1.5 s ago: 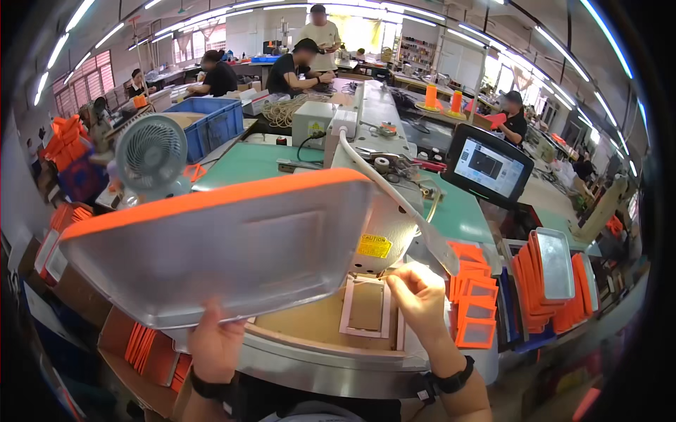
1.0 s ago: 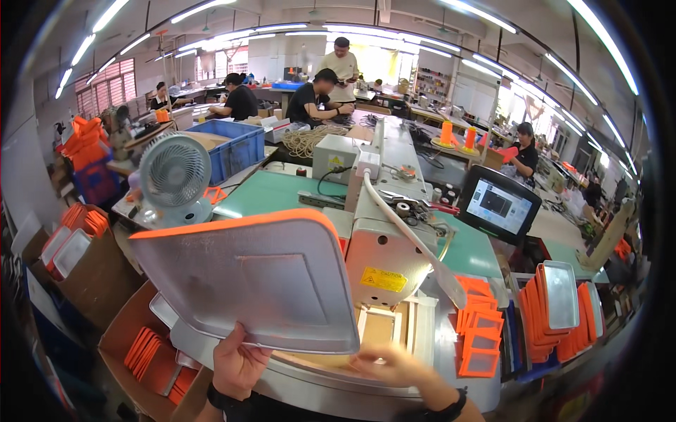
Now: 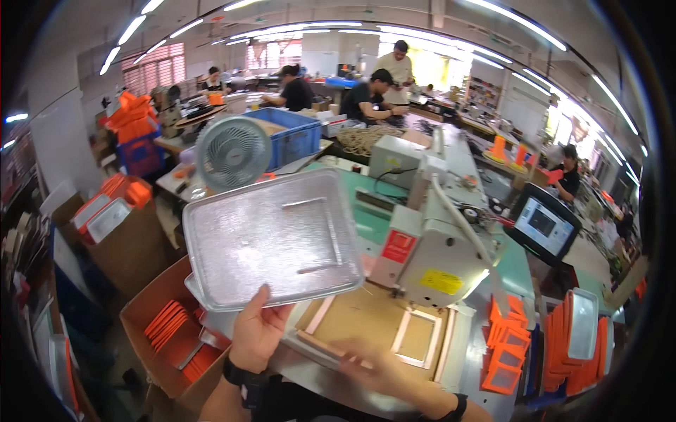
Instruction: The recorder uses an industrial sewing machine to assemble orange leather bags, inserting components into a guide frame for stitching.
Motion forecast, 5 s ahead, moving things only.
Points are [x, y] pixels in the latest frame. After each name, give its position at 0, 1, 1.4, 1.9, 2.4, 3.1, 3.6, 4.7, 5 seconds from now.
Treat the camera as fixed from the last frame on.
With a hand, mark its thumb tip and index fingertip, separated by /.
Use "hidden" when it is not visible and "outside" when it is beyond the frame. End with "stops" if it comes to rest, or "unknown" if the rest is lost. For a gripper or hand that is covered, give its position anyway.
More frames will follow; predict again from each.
orange first-aid case shell with silver lining: [272, 241] [279, 288] [274, 284] stops
left hand: [262, 289]/[265, 277] [254, 318]/[266, 302] [216, 330]/[245, 293] [220, 336]/[245, 294] [221, 340]/[246, 297] [226, 337]/[251, 297] [228, 338]/[251, 296] [227, 320]/[245, 290] [231, 305]/[246, 286]
right hand: [343, 366]/[331, 345] [343, 340]/[342, 326] [334, 341]/[327, 333] [334, 348]/[325, 337] [327, 357]/[328, 334] [330, 353]/[330, 331] [332, 353]/[328, 331] [316, 357]/[313, 331] [310, 388]/[311, 367]

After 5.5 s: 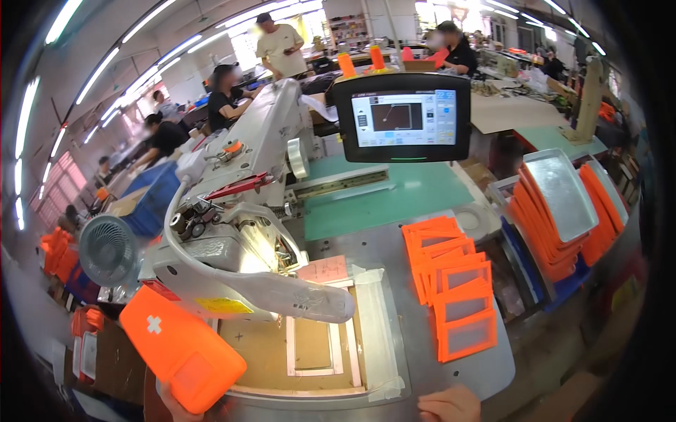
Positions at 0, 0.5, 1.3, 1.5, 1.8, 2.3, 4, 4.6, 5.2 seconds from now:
orange first-aid case shell with silver lining: [182, 348] [191, 363] [192, 360] [196, 350] [197, 345] [197, 341] [209, 366] [217, 364] outside
left hand: [165, 381]/[175, 360] [160, 373]/[169, 356] [162, 374]/[170, 355] [168, 373]/[175, 349] [174, 373]/[184, 350] [179, 374]/[190, 351] unknown
right hand: [423, 411]/[424, 405] [424, 418]/[424, 410] outside/[425, 416] [424, 419]/[425, 411] [431, 408]/[428, 401] [438, 401]/[436, 395] outside/[275, 392] outside/[278, 396] outside

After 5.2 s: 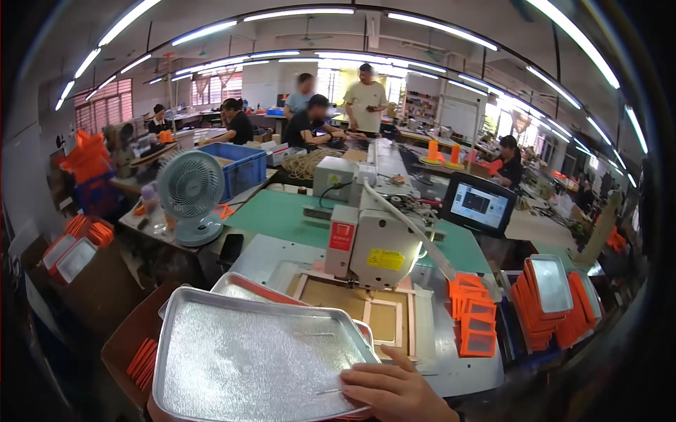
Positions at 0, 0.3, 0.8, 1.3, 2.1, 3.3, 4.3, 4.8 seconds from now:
orange first-aid case shell with silver lining: [262, 361] [330, 364] [427, 388] outside outside hidden hidden hidden
orange first-aid case shell with silver lining: [254, 292] [307, 318] [433, 331] [491, 374] outside hidden hidden hidden
left hand: [226, 373]/[233, 360] [290, 383]/[304, 372] [356, 421]/[379, 414] outside/[459, 371] outside/[346, 420] [319, 394]/[315, 387] [335, 396]/[354, 384] [342, 329]/[346, 316]
right hand: [361, 400]/[354, 392] outside outside/[467, 408] outside outside [519, 383]/[520, 384] [457, 357]/[484, 321] [458, 361]/[483, 318]

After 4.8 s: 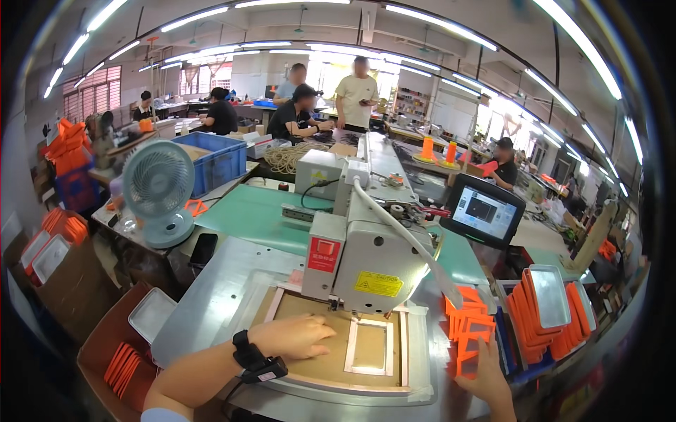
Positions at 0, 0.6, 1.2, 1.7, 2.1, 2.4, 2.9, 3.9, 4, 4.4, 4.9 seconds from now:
orange-framed clear window patch: [472, 364] [474, 363] [451, 359] [413, 323] [414, 326] [414, 324] [414, 325] [403, 328] [402, 331] [400, 332] [400, 337]
left hand: [326, 352]/[331, 335] [322, 351]/[332, 335] [321, 354]/[334, 340] [313, 340]/[329, 333] [313, 347]/[329, 340] [313, 348]/[328, 341] [313, 349]/[327, 342] [320, 361]/[338, 337] [328, 377]/[349, 349] [320, 374]/[331, 344] [313, 360]/[322, 331]
right hand: [454, 383]/[484, 337] [461, 386]/[491, 341] [442, 390]/[459, 335] [410, 347]/[416, 317] [410, 353]/[415, 322] [410, 352]/[417, 321] [411, 351]/[416, 321] [400, 354]/[404, 322] [400, 355]/[403, 325] [395, 359]/[400, 330] [395, 360]/[402, 330]

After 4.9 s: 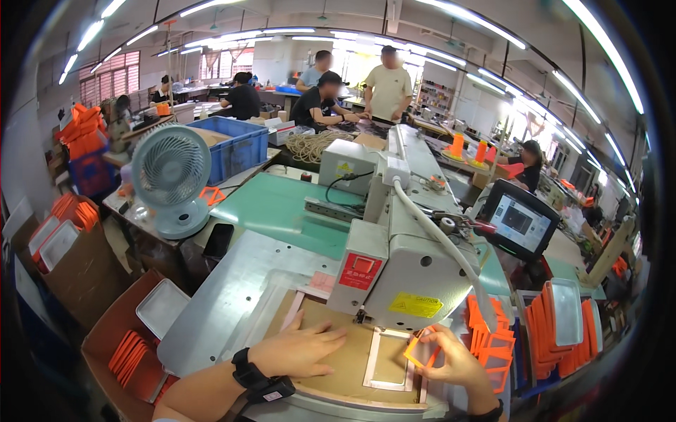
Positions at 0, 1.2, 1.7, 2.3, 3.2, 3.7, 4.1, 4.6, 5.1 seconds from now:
orange-framed clear window patch: [423, 350] [422, 347] [401, 359] [390, 361] [390, 360] [389, 360] [394, 359] [389, 357] [388, 359]
orange first-aid case shell with silver lining: [566, 312] [566, 312] [566, 312] [566, 312] [566, 312] [566, 312] [566, 312] [566, 313] [578, 301]
left hand: [329, 369]/[340, 338] [329, 377]/[344, 342] [346, 399]/[364, 369] [356, 394]/[374, 361] [348, 377]/[378, 362] [346, 389]/[376, 381] [349, 385]/[377, 379] [345, 380]/[368, 376] [345, 376]/[368, 373]
right hand: [414, 373]/[424, 342] [417, 370]/[424, 338] [400, 388]/[401, 352] [394, 388]/[384, 353] [416, 357]/[407, 341] [397, 386]/[407, 343] [478, 361]/[481, 341] [557, 348]/[562, 343] [580, 330]/[580, 331]

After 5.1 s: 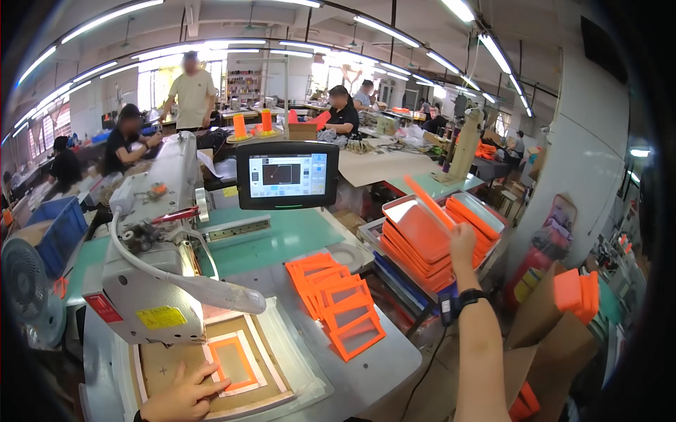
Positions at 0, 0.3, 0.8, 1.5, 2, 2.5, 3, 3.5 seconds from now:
orange-framed clear window patch: [232, 364] [233, 363] [220, 372] [220, 372] hidden hidden hidden hidden
orange first-aid case shell with silver lining: [432, 205] [466, 192] [428, 306] [182, 400] [179, 371] [192, 371] [194, 374] [201, 371]
left hand: [209, 395]/[227, 384] [217, 399]/[230, 386] outside/[220, 386] outside [142, 407]/[134, 396] [167, 421]/[167, 412] outside/[169, 416] [201, 405]/[191, 363]
right hand: [454, 227]/[456, 228] [505, 224]/[499, 220] [538, 294]/[530, 301] [305, 400]/[310, 392] [279, 371]/[275, 364] [289, 395]/[284, 388] [289, 398]/[279, 388] [286, 400]/[280, 390]

